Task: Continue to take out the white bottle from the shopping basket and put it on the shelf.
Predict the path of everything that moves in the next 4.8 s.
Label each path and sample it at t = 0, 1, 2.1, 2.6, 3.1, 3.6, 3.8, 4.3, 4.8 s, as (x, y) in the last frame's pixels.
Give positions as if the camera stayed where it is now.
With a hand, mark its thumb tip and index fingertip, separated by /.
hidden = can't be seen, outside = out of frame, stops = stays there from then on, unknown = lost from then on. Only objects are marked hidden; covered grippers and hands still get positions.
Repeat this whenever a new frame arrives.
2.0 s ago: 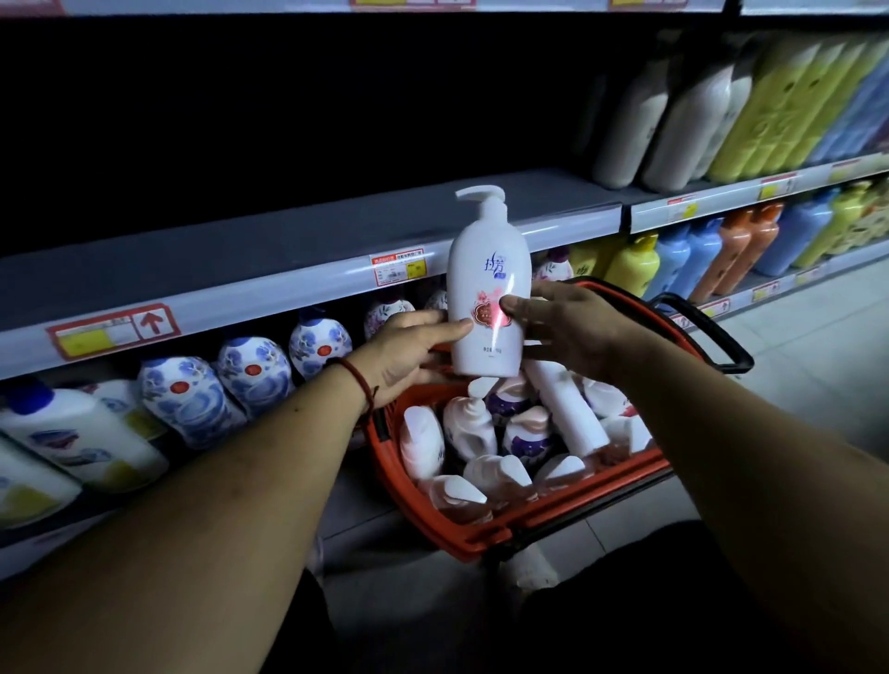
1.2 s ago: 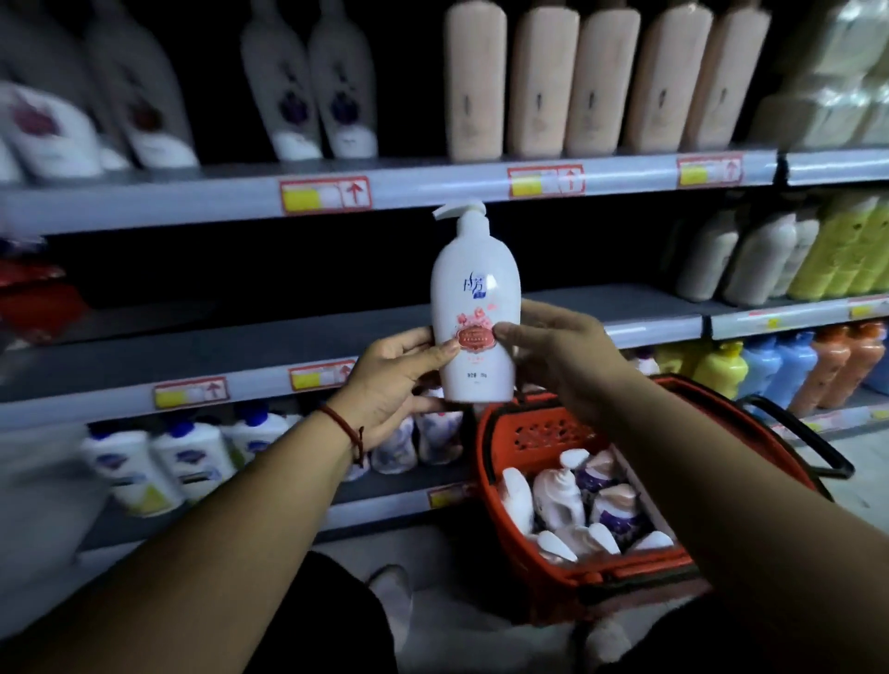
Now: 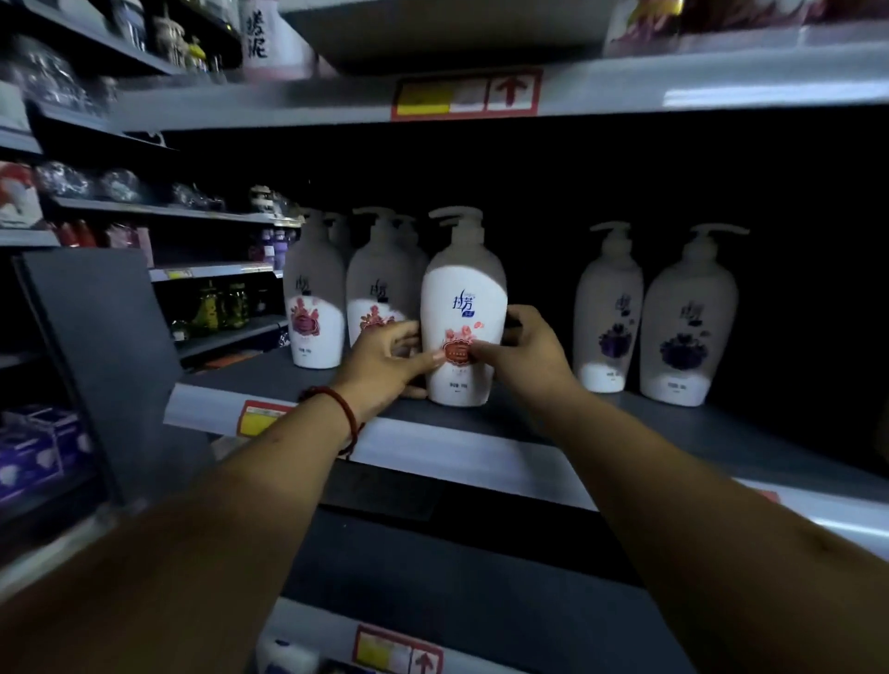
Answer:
left hand: (442, 355)/(439, 332) (425, 368)/(424, 357) (402, 389)/(423, 359) (440, 376)/(425, 388) (657, 612)/(610, 480) outside outside outside outside
right hand: (468, 348)/(490, 319) (460, 374)/(469, 372) (491, 381)/(478, 377) (499, 354)/(485, 347) (724, 588)/(700, 499) outside outside outside outside

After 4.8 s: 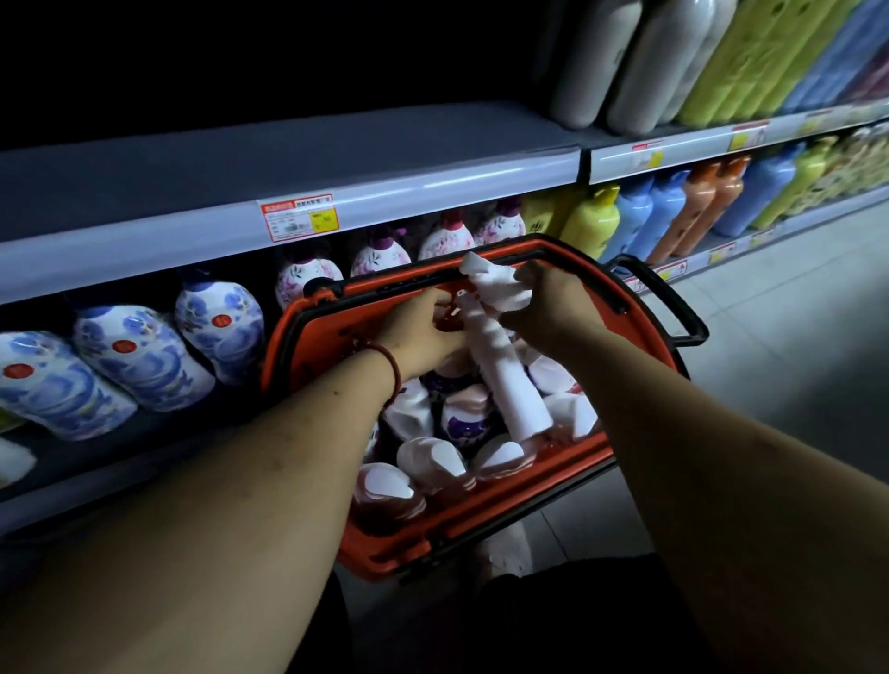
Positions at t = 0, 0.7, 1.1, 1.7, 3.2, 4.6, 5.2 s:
white pump bottle with purple floral label: (506, 286) (515, 279) (522, 256) (405, 241) hidden hidden hidden
left hand: (479, 337)/(458, 302) (513, 254)/(493, 262) (548, 208)/(513, 223) (389, 319)/(396, 298) unknown
right hand: (488, 305)/(517, 277) (513, 314)/(538, 271) (496, 302)/(512, 262) (406, 228)/(414, 234) unknown

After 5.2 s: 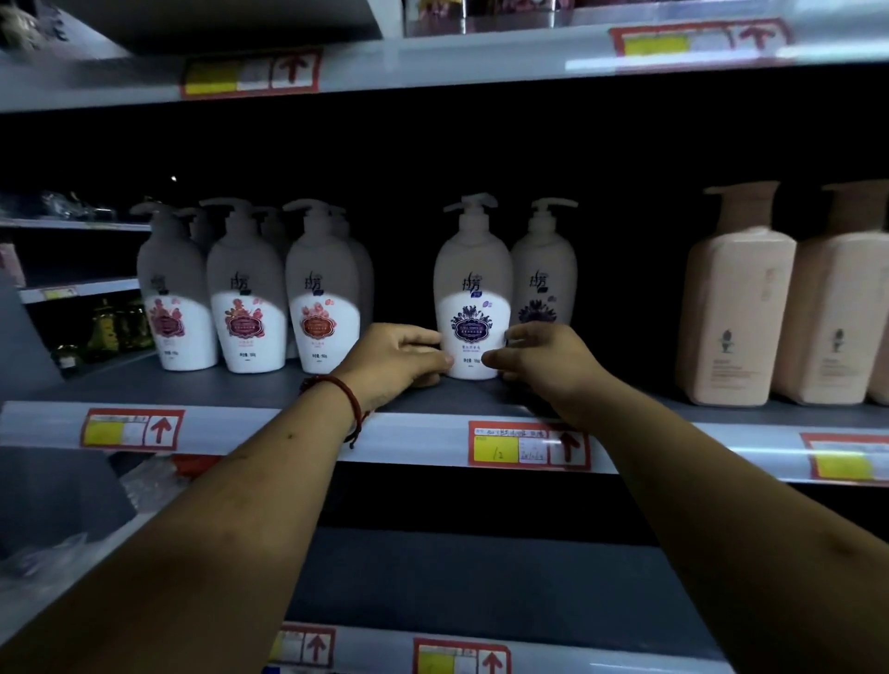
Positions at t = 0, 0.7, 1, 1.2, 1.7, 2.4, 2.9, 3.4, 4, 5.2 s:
white pump bottle with purple floral label: (472, 292) (471, 291) (470, 290) (471, 289) (462, 307) stops
left hand: (450, 364)/(443, 345) (455, 364)/(446, 343) (454, 365)/(449, 350) (451, 354)/(441, 356) (574, 491)/(549, 412) outside outside outside outside outside
right hand: (475, 359)/(491, 344) (473, 374)/(482, 367) (474, 372)/(483, 366) (477, 359)/(489, 361) (629, 469)/(635, 428) outside outside outside outside outside

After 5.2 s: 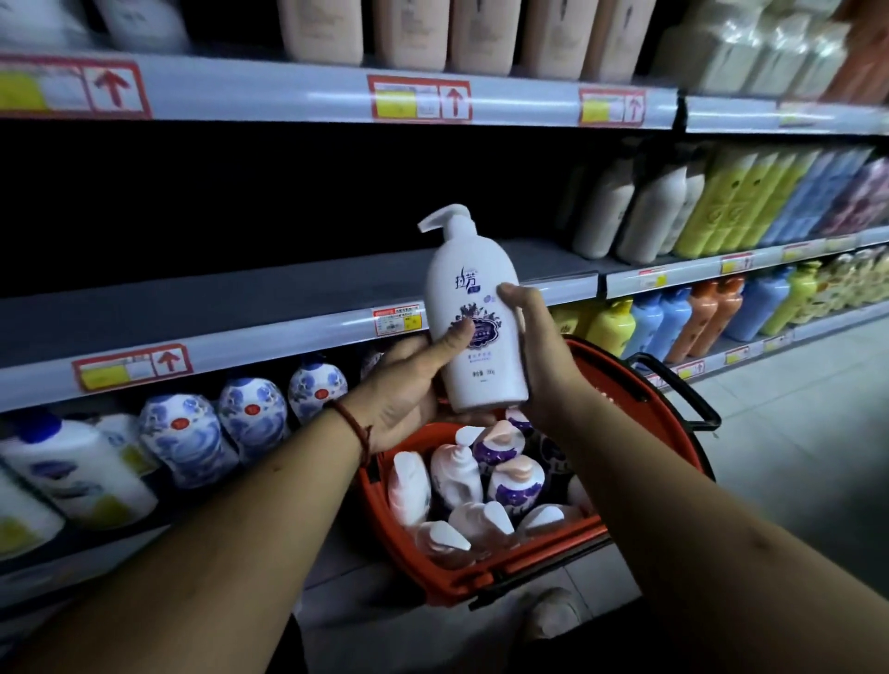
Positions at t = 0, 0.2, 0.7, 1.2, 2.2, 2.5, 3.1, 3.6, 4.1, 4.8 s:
white pump bottle with purple floral label: (474, 314) (447, 293) (376, 302) outside outside outside outside outside outside outside
left hand: (472, 327)/(486, 341) (454, 326)/(456, 319) (355, 350)/(364, 320) (102, 41)/(118, 17) (64, 4)/outside (70, 25)/outside (99, 33)/outside (97, 23)/(94, 3) (15, 5)/outside (373, 380)/(343, 288)
right hand: (496, 294)/(464, 314) (477, 293)/(463, 308) (403, 351)/(389, 308) (173, 28)/outside (113, 23)/outside (126, 27)/outside (131, 3)/(180, 25) (121, 1)/(177, 26) (104, 15)/outside (421, 366)/(449, 291)

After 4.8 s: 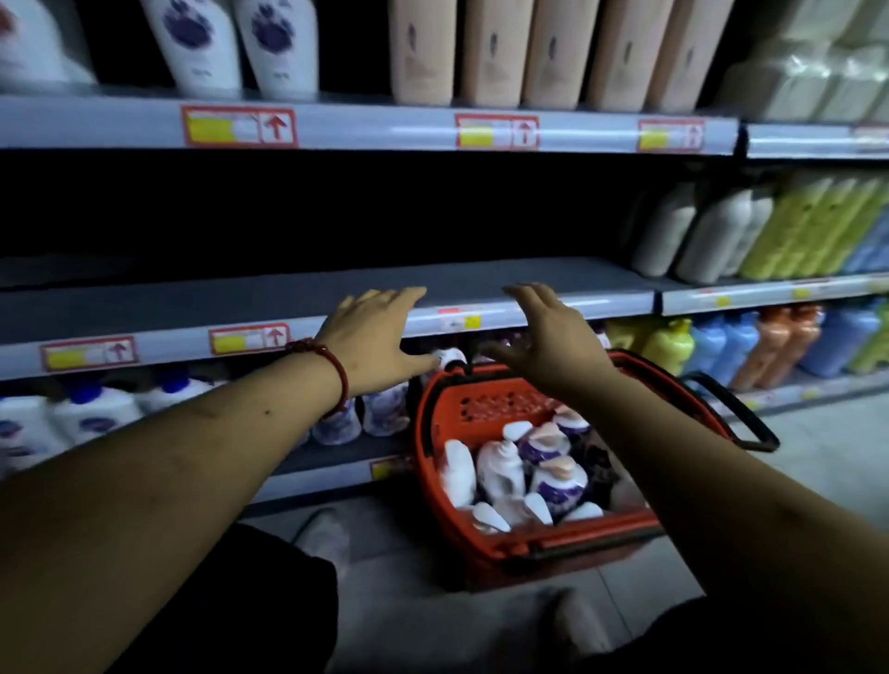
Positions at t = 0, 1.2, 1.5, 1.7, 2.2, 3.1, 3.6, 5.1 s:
white pump bottle with pink floral label: hidden (641, 434) (643, 428) (640, 402) (556, 351) (454, 324) (351, 310) outside
left hand: (437, 356)/(418, 280) (643, 442)/(632, 413) (643, 428)/(651, 414) (652, 388)/(662, 371) (525, 381)/(527, 374) (435, 351)/(439, 342) (349, 336)/(358, 325) outside
right hand: (478, 347)/(506, 288) (635, 464)/(649, 420) (638, 463)/(650, 421) (628, 443)/(636, 409) (542, 340)/(538, 353) (477, 347)/(467, 342) (402, 329)/(397, 319) outside

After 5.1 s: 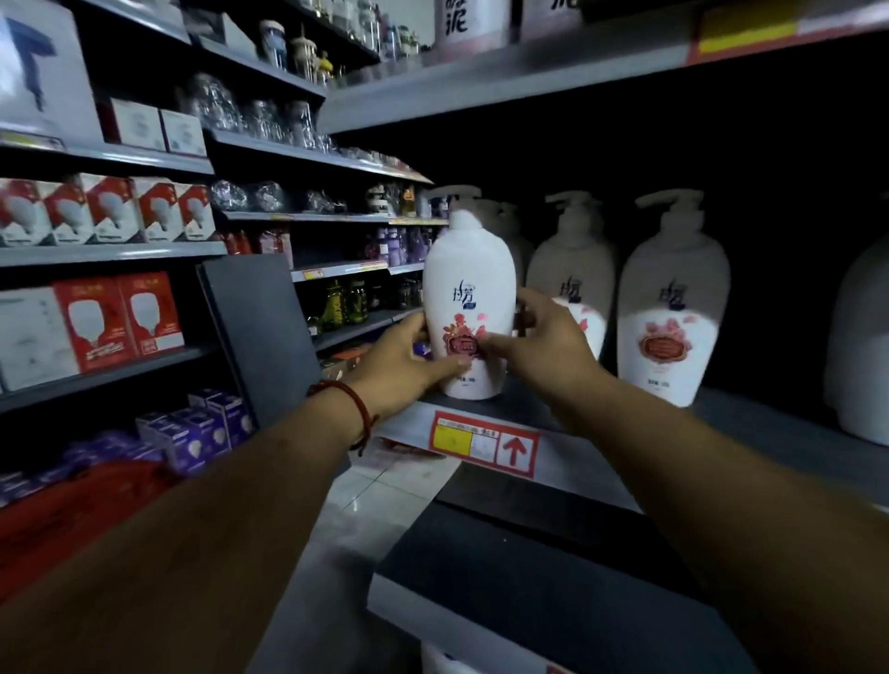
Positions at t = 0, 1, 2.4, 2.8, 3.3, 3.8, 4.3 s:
white pump bottle with pink floral label: (468, 302) (471, 303) (620, 397) hidden hidden hidden hidden
left hand: (469, 361)/(455, 325) (466, 377)/(449, 358) outside unknown
right hand: (479, 341)/(492, 303) (488, 359)/(496, 365) outside unknown

